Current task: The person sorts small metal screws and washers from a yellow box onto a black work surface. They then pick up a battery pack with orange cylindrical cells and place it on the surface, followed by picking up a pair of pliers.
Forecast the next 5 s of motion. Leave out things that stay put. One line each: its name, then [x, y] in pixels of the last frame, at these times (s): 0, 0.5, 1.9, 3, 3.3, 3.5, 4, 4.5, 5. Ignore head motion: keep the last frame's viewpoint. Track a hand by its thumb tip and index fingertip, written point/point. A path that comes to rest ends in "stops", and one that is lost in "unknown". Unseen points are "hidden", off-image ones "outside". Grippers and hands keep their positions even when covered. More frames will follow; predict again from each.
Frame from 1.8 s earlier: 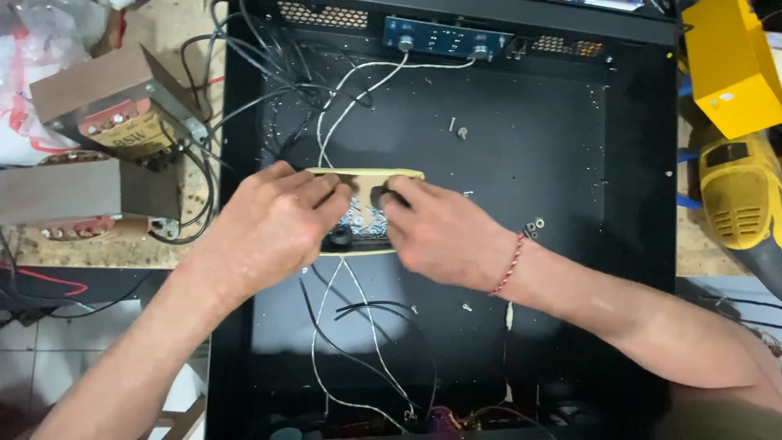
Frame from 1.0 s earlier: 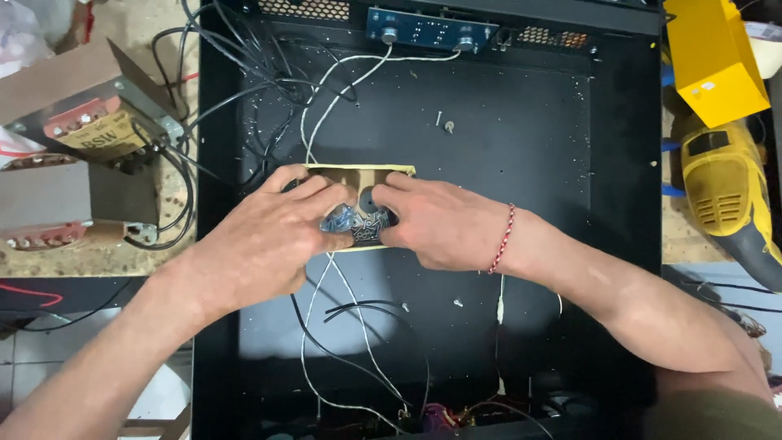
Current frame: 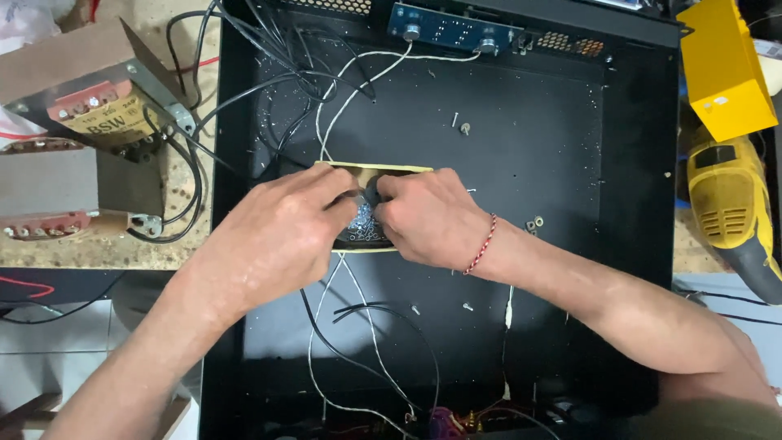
small yellow box of screws: [370, 208] [375, 207] [339, 280] [342, 278] [342, 278] [343, 277] [343, 277] [350, 279] [350, 276]
left hand: [321, 216]/[340, 212] [360, 250]/[383, 177] [322, 278]/[321, 222] [326, 272]/[324, 222] [326, 274]/[322, 226] [325, 274]/[323, 225] [324, 273]/[323, 224] [330, 276]/[325, 221] [332, 272]/[325, 219]
right hand: [395, 214]/[411, 225] [392, 214]/[388, 204] [484, 186]/[483, 196] [483, 188]/[476, 196] [474, 190]/[483, 199] [477, 190]/[481, 201] [463, 191]/[500, 205] [460, 187]/[496, 207] [480, 191]/[490, 195]

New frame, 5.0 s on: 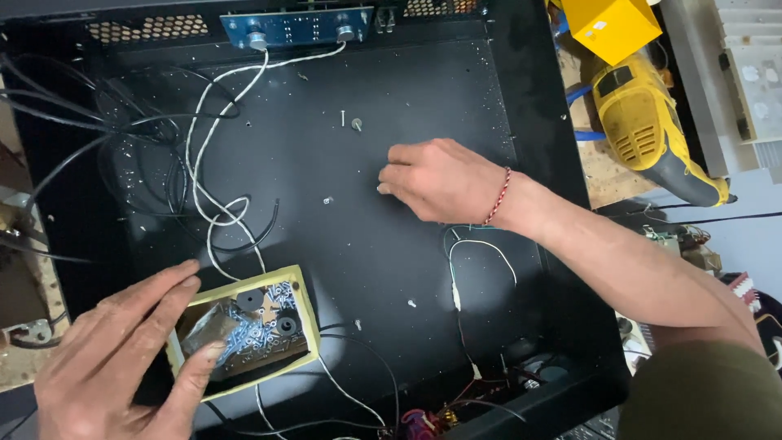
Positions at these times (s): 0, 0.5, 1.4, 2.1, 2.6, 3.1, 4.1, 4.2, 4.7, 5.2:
small yellow box of screws: [242, 331] [242, 332] [243, 331] [244, 330] [240, 335] [230, 346] [235, 338] [229, 341] stops
left hand: [217, 335]/[193, 280] [217, 334]/[196, 282] [219, 335]/[195, 282] [218, 336]/[193, 284] [213, 340]/[192, 288] [210, 342]/[193, 296] [183, 360]/[210, 284] [184, 353]/[208, 283] [167, 347]/[199, 288] [168, 356]/[201, 295]
right hand: [386, 185]/[399, 186] [404, 182]/[394, 191] [426, 174]/[412, 184] [428, 172]/[420, 193] [425, 167]/[411, 187] [416, 183]/[380, 189] [288, 302]/[292, 325] [288, 311]/[284, 332] [290, 300]/[292, 322] [284, 319]/[276, 343]

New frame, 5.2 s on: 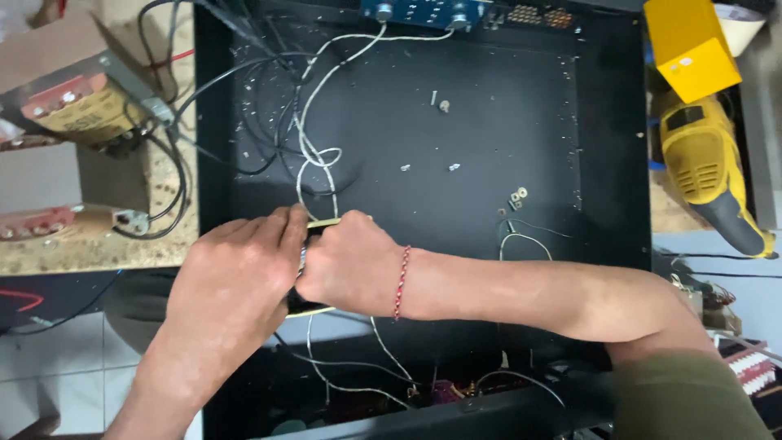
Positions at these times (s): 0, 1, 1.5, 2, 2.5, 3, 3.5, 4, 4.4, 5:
left hand: [252, 265]/[294, 217] [252, 264]/[291, 218] [255, 264]/[290, 222] [264, 261]/[297, 217] [274, 257]/[299, 217] [260, 261]/[297, 217] [270, 261]/[299, 219] stops
right hand: [346, 263]/[338, 281] [343, 258]/[344, 275] [343, 260]/[344, 258] [414, 161]/[410, 170] [416, 160]/[407, 173] [422, 160]/[410, 170] [406, 165]/[423, 171] [402, 164]/[434, 173] [432, 156]/[422, 175] [398, 157]/[431, 171]

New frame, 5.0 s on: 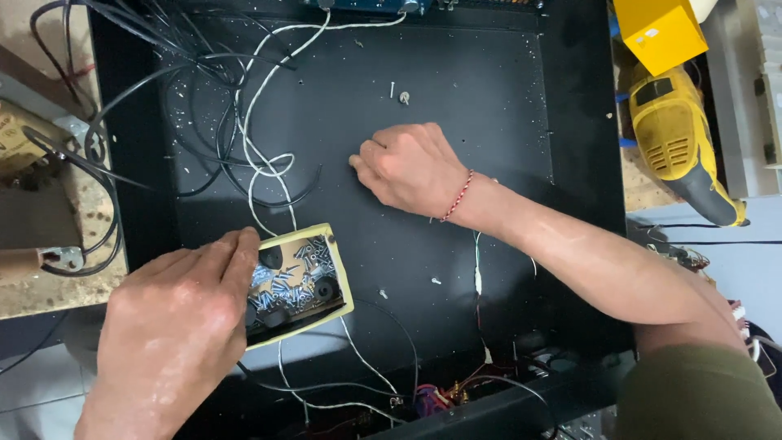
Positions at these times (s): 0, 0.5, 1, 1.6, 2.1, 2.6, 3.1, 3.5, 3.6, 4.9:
right hand: [357, 156]/[393, 169] [391, 165]/[362, 157] [363, 160]/[388, 161] [400, 163]/[376, 170] [391, 160]/[375, 167] [336, 178]/[402, 178] [347, 164]/[391, 173] [363, 166]/[395, 170] [354, 175]/[404, 173] [394, 157]/[391, 176]

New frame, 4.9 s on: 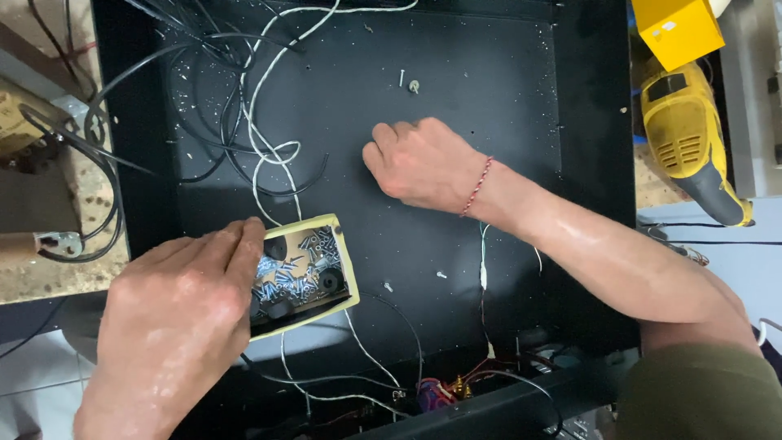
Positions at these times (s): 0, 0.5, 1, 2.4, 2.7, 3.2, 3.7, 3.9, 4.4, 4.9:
left hand: [217, 277]/[253, 227] [224, 275]/[256, 225] [214, 275]/[253, 227] [225, 281]/[254, 226] [220, 278]/[254, 226] [200, 287]/[243, 239] [206, 278]/[246, 230] [212, 280]/[245, 234] [207, 283]/[243, 237] [210, 284]/[249, 233]
right hand: [402, 147]/[399, 167] [405, 141]/[401, 166] [378, 171]/[396, 150] [388, 160]/[386, 145] [362, 155]/[400, 160] [367, 158]/[396, 159] [363, 156]/[403, 158] [343, 222]/[334, 224] [316, 255]/[316, 245] [316, 241]/[306, 237]

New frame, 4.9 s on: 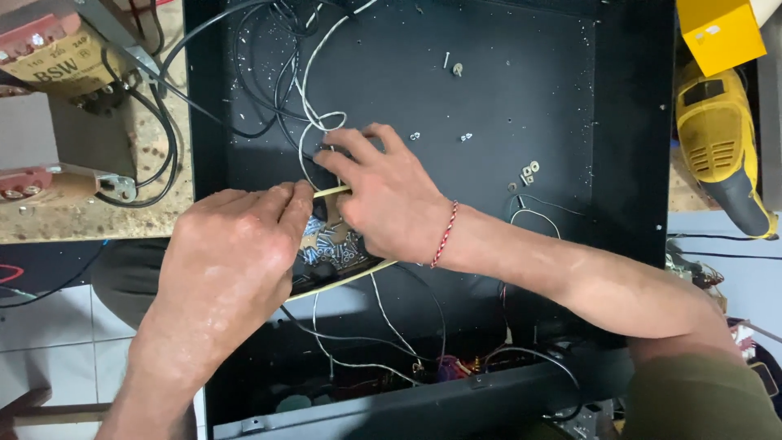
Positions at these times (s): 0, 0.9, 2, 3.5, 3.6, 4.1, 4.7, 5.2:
left hand: [258, 238]/[298, 192] [253, 245]/[298, 197] [288, 251]/[297, 191] [285, 246]/[297, 189] [284, 247]/[299, 190] [284, 248]/[296, 190] [285, 240]/[300, 187] [283, 246]/[297, 189]
right hand: [354, 210]/[344, 206] [403, 202]/[404, 207] [475, 255]/[482, 262] [444, 267]/[495, 270] [469, 243]/[512, 261] [517, 266]/[535, 274] [522, 267]/[531, 269] [516, 270]/[529, 269]

